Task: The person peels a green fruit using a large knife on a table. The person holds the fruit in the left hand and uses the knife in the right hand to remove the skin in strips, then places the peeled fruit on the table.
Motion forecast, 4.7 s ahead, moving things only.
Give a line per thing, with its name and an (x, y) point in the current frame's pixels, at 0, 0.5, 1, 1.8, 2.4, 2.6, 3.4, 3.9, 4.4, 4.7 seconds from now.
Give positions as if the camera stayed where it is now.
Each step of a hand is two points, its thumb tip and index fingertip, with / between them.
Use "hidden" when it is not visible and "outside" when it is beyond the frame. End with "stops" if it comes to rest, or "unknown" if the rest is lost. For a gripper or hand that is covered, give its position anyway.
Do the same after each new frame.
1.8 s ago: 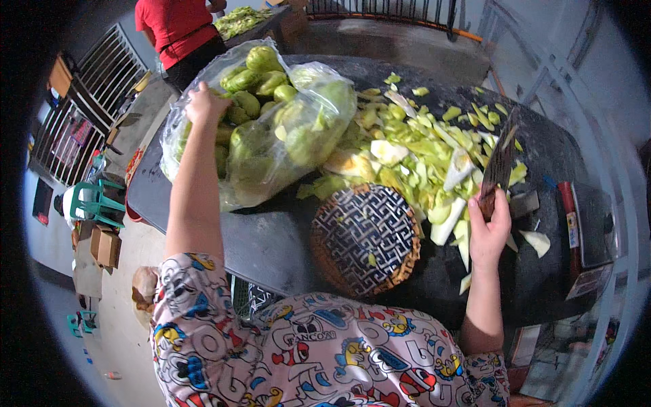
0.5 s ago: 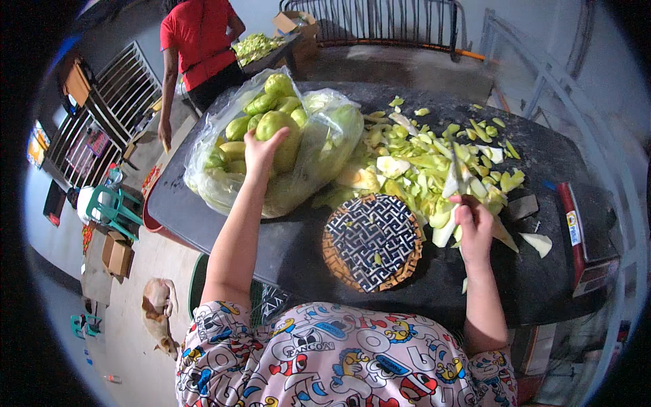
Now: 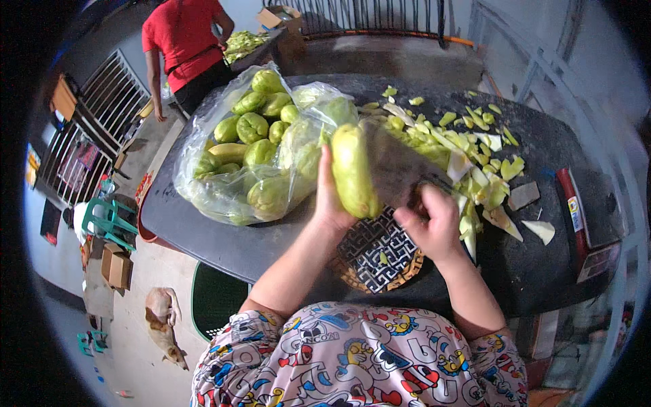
large green chayote: (354, 171) (361, 185) (377, 174) (369, 158) (355, 180) (358, 185) (362, 210) (358, 166) (370, 166) (364, 164)
large dark cleaver knife: (402, 168) (414, 184) (364, 213) (380, 193) (440, 153) (409, 168) (394, 184) (368, 206) stops
left hand: (314, 148)/(365, 141) (329, 162)/(373, 158) (334, 168)/(377, 167) (330, 170)/(366, 167) (320, 162)/(369, 158) (330, 164)/(366, 159) (326, 174)/(364, 165) (314, 168)/(349, 157) (331, 174)/(365, 168) (322, 173)/(358, 165)
right hand: (392, 210)/(414, 204) (398, 210)/(429, 209) (368, 253)/(407, 239) (381, 232)/(422, 224) (421, 174)/(445, 189) (405, 200)/(431, 200) (390, 222)/(430, 218) (368, 238)/(407, 230) (370, 240)/(409, 232) (368, 240)/(403, 230)

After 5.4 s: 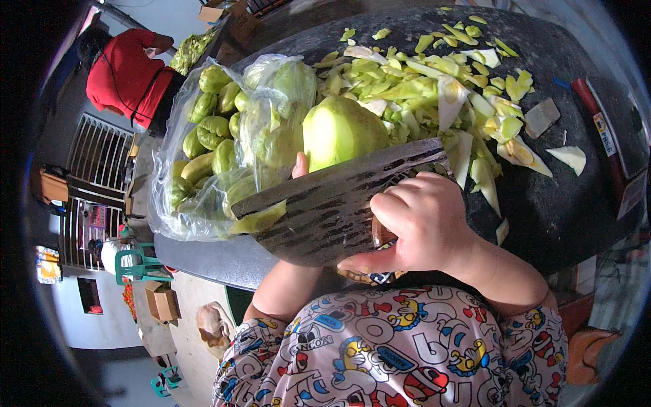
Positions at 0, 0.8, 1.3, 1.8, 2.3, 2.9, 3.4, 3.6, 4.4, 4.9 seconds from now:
large green chayote: (343, 137) (338, 139) (312, 160) (341, 139) (314, 158) (336, 134) (310, 148) (314, 154) (332, 160) (347, 172)
large dark cleaver knife: (334, 207) (331, 209) (420, 81) (328, 211) (393, 95) (328, 202) (385, 122) (372, 123) (362, 150) (384, 106)
left hand: (282, 163)/(330, 137) (283, 161)/(331, 134) (269, 159)/(313, 127) (282, 165)/(327, 140) (275, 160)/(322, 126) (280, 169)/(328, 143) (263, 155)/(323, 125) (267, 159)/(324, 128) (286, 149)/(336, 126) (273, 177)/(343, 142)
right hand: (344, 262)/(397, 228) (344, 264)/(395, 231) (406, 118)/(445, 130) (343, 263)/(395, 229) (401, 136)/(443, 140) (343, 258)/(395, 223) (381, 159)/(426, 154) (378, 169)/(426, 159) (366, 200)/(420, 181) (383, 168)/(436, 157)

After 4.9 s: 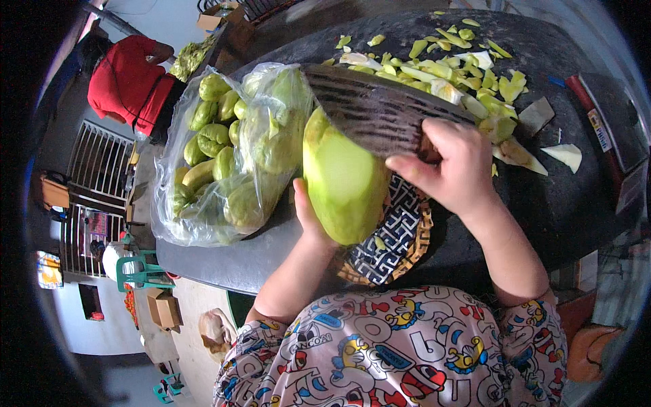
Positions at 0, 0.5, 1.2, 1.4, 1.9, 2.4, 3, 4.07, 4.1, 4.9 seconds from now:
large green chayote: (345, 176) (331, 139) (345, 144) (330, 134) (361, 174) (344, 149) (334, 163) (351, 176) (356, 180) (332, 147)
large dark cleaver knife: (378, 112) (335, 203) (380, 135) (274, 235) (230, 182) (353, 163) (376, 127) (353, 162) (361, 148) (331, 209)
left hand: (273, 182)/(340, 148) (280, 162)/(333, 141) (305, 146)/(345, 125) (305, 148)/(341, 129) (319, 149)/(359, 131) (311, 156)/(354, 140) (295, 167)/(346, 135) (302, 168)/(352, 144) (304, 165)/(356, 145) (290, 161)/(341, 136)
right hand: (379, 172)/(430, 160) (348, 256)/(393, 221) (384, 192)/(421, 177) (291, 296)/(337, 243) (251, 252)/(300, 205) (356, 214)/(401, 194) (369, 182)/(413, 169) (358, 208)/(410, 185) (367, 187)/(416, 173) (339, 260)/(384, 233)

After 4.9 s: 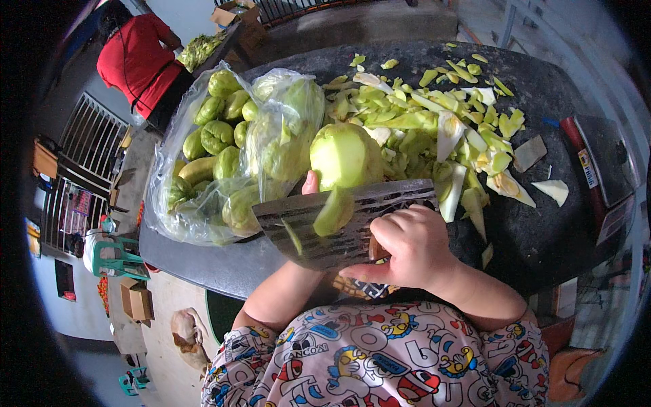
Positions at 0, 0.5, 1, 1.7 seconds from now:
large green chayote: (344, 163) (333, 149) (330, 156) (343, 178)
large dark cleaver knife: (341, 222) (352, 202) (354, 189) (419, 111)
left hand: (301, 170)/(353, 153) (303, 161)/(347, 144) (289, 175)/(332, 152) (290, 170)/(350, 149)
right hand: (344, 271)/(388, 249) (351, 250)/(398, 232) (357, 232)/(406, 214) (419, 147)/(444, 163)

